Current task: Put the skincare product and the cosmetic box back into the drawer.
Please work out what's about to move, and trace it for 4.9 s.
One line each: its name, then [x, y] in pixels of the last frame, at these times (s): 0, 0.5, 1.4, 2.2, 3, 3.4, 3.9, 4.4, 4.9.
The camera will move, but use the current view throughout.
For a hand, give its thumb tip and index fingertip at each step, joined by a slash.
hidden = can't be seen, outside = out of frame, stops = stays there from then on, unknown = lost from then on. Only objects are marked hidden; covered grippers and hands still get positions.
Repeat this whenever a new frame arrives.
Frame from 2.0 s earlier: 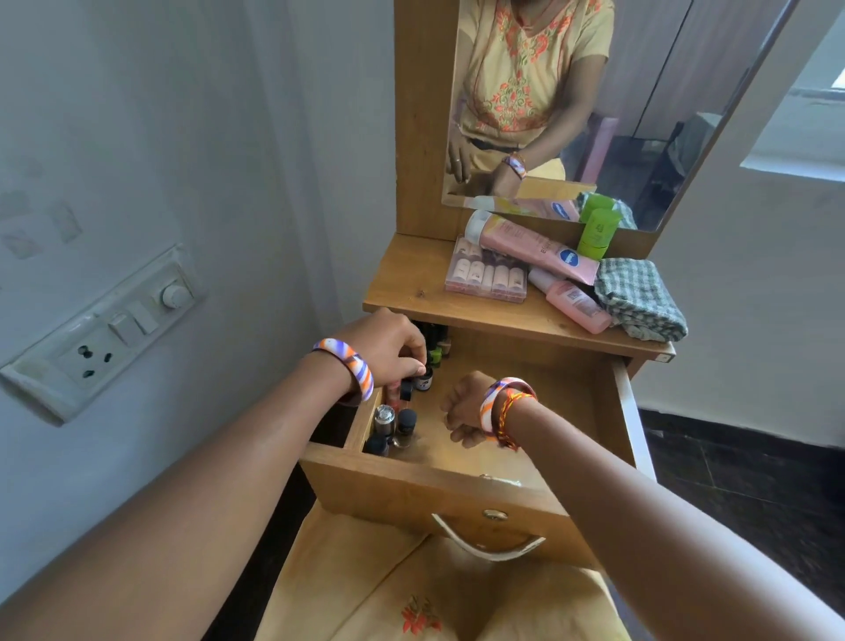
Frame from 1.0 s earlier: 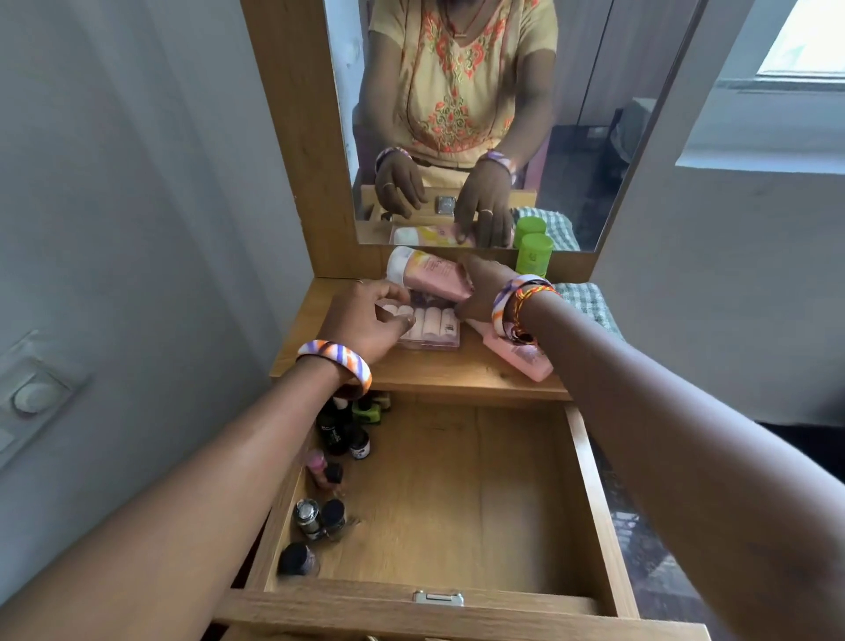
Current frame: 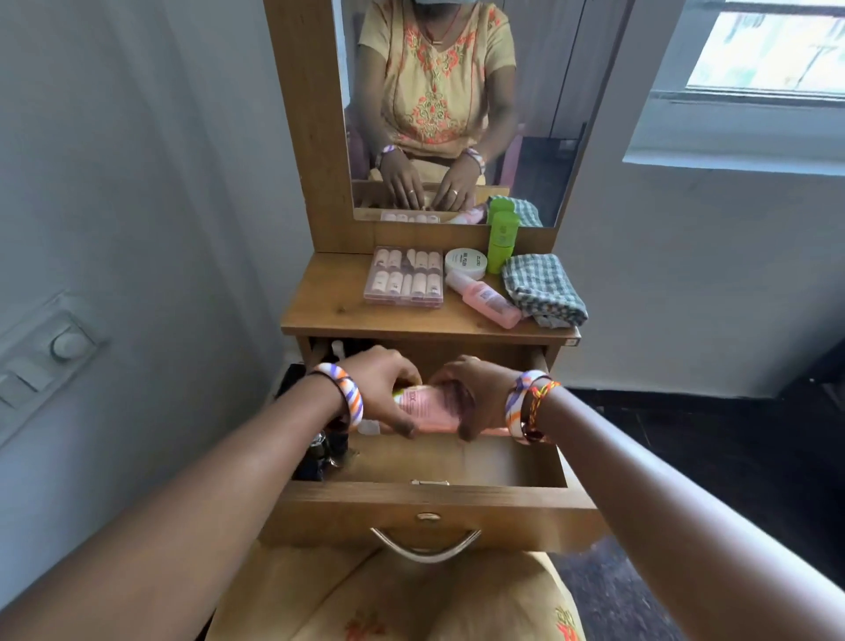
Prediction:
pink Vaseline lotion tube: [433, 408] [440, 456] [441, 466] stops
small pink bottle: [486, 301] [486, 301] [468, 291] [475, 301] [507, 419] [520, 471] [523, 455] stops
left hand: [417, 434]/[416, 398] [424, 472]/[417, 443] [457, 336]/[452, 327] [455, 323]/[451, 304] [483, 428]/[484, 411] [478, 444]/[488, 435] [470, 384]/[482, 391] [384, 269]/[368, 267] [380, 278]/[365, 274]
right hand: [457, 436]/[430, 382] [461, 474]/[441, 435] [467, 309]/[460, 271] [466, 295]/[491, 264] [502, 419]/[503, 385] [501, 427]/[509, 413] [488, 393]/[489, 375] [438, 282]/[446, 292] [436, 297]/[444, 294]

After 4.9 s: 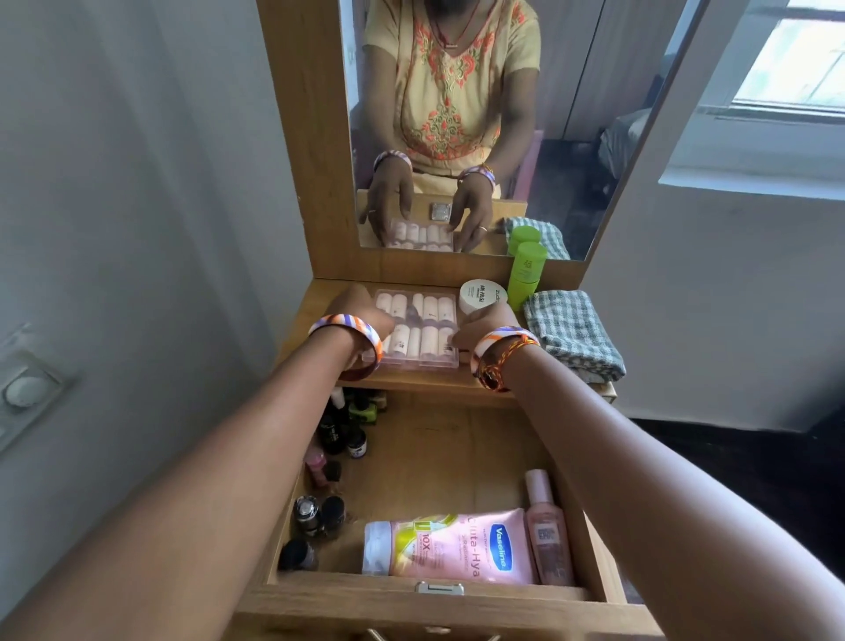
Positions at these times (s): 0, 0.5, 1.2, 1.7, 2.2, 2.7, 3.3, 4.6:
clear cosmetic box with pink tubes: [415, 326] [422, 365] [438, 449] [436, 464] [426, 453] [423, 447] stops
round white cream jar: [482, 296] [482, 296] [482, 296] [482, 296] [482, 296] [482, 296] [485, 299] [465, 346]
lime green bottle: [524, 276] [524, 276] [524, 276] [524, 276] [524, 276] [524, 276] [524, 276] [521, 325]
left hand: [386, 317]/[370, 310] [386, 365]/[374, 352] [405, 439]/[400, 430] [412, 459]/[401, 447] [411, 452]/[399, 447] [421, 456]/[409, 445] [492, 324]/[485, 315] [493, 369]/[455, 344]
right hand: [450, 338]/[458, 334] [463, 379]/[470, 364] [482, 465]/[484, 444] [476, 478]/[477, 470] [466, 465]/[469, 460] [462, 461]/[473, 444] [514, 328]/[512, 299] [518, 317]/[520, 282]

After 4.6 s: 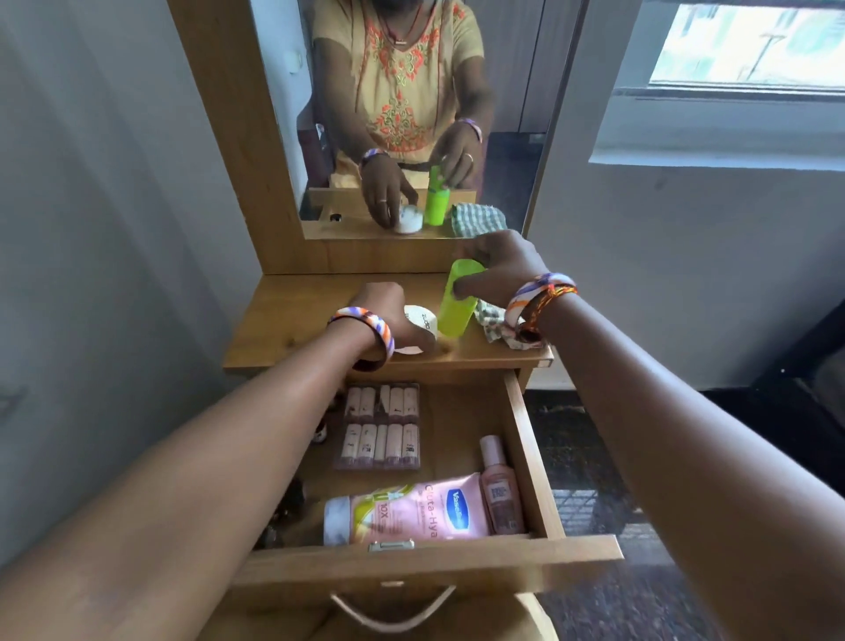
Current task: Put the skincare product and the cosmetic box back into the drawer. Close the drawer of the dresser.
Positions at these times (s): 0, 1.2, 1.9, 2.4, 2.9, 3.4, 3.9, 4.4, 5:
round white cream jar: [416, 326] [450, 399] [453, 398] [452, 397] stops
lime green bottle: [459, 299] [473, 395] [481, 394] [484, 393] [485, 390] stops
left hand: [436, 342]/[401, 323] [445, 409]/[437, 385] [441, 408]/[434, 386] [441, 413]/[433, 403] [462, 420]/[456, 418] [468, 424]/[484, 421] [472, 438]/[470, 443] [461, 453]/[460, 460] [419, 479]/[420, 495]
right hand: [453, 290]/[454, 258] [491, 396]/[479, 387] [511, 451]/[496, 417] [509, 436]/[505, 414] [507, 407]/[502, 394] [511, 402]/[500, 394] [512, 404]/[500, 395] [507, 417]/[496, 410] [436, 496]/[433, 484]

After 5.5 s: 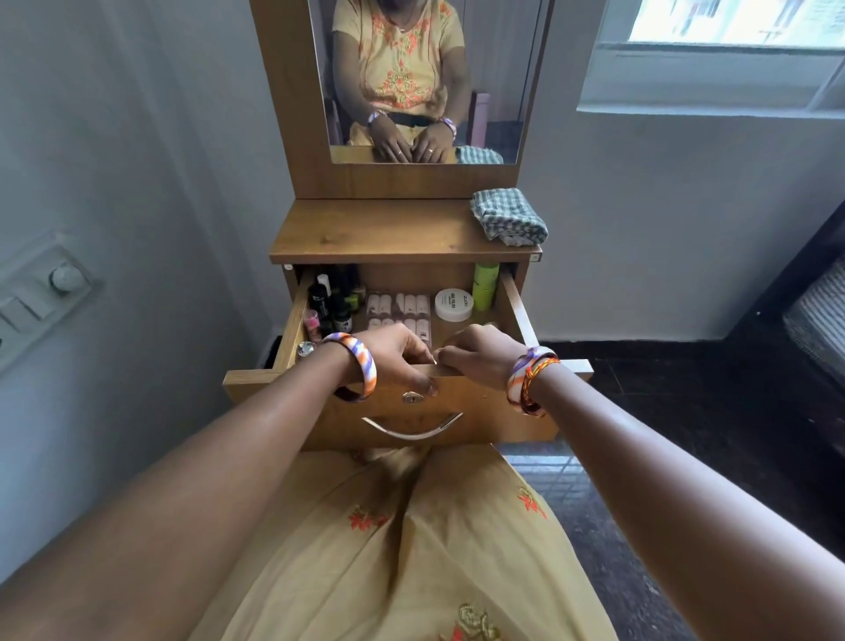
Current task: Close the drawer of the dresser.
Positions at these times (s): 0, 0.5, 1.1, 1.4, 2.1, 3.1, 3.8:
wooden drawer with metal handle: [412, 402] [412, 390] [410, 356] [411, 342] [412, 298] [417, 289] [414, 287]
left hand: [436, 390]/[435, 382] [435, 377]/[439, 365] [436, 333]/[427, 294] [438, 323]/[418, 246] [408, 269]/[405, 217] [407, 290]/[404, 260] [408, 292]/[402, 255]
right hand: [434, 349]/[440, 370] [436, 335]/[446, 363] [423, 315]/[429, 301] [430, 318]/[421, 259] [425, 292]/[427, 250] [433, 278]/[429, 251] [429, 280]/[430, 244]

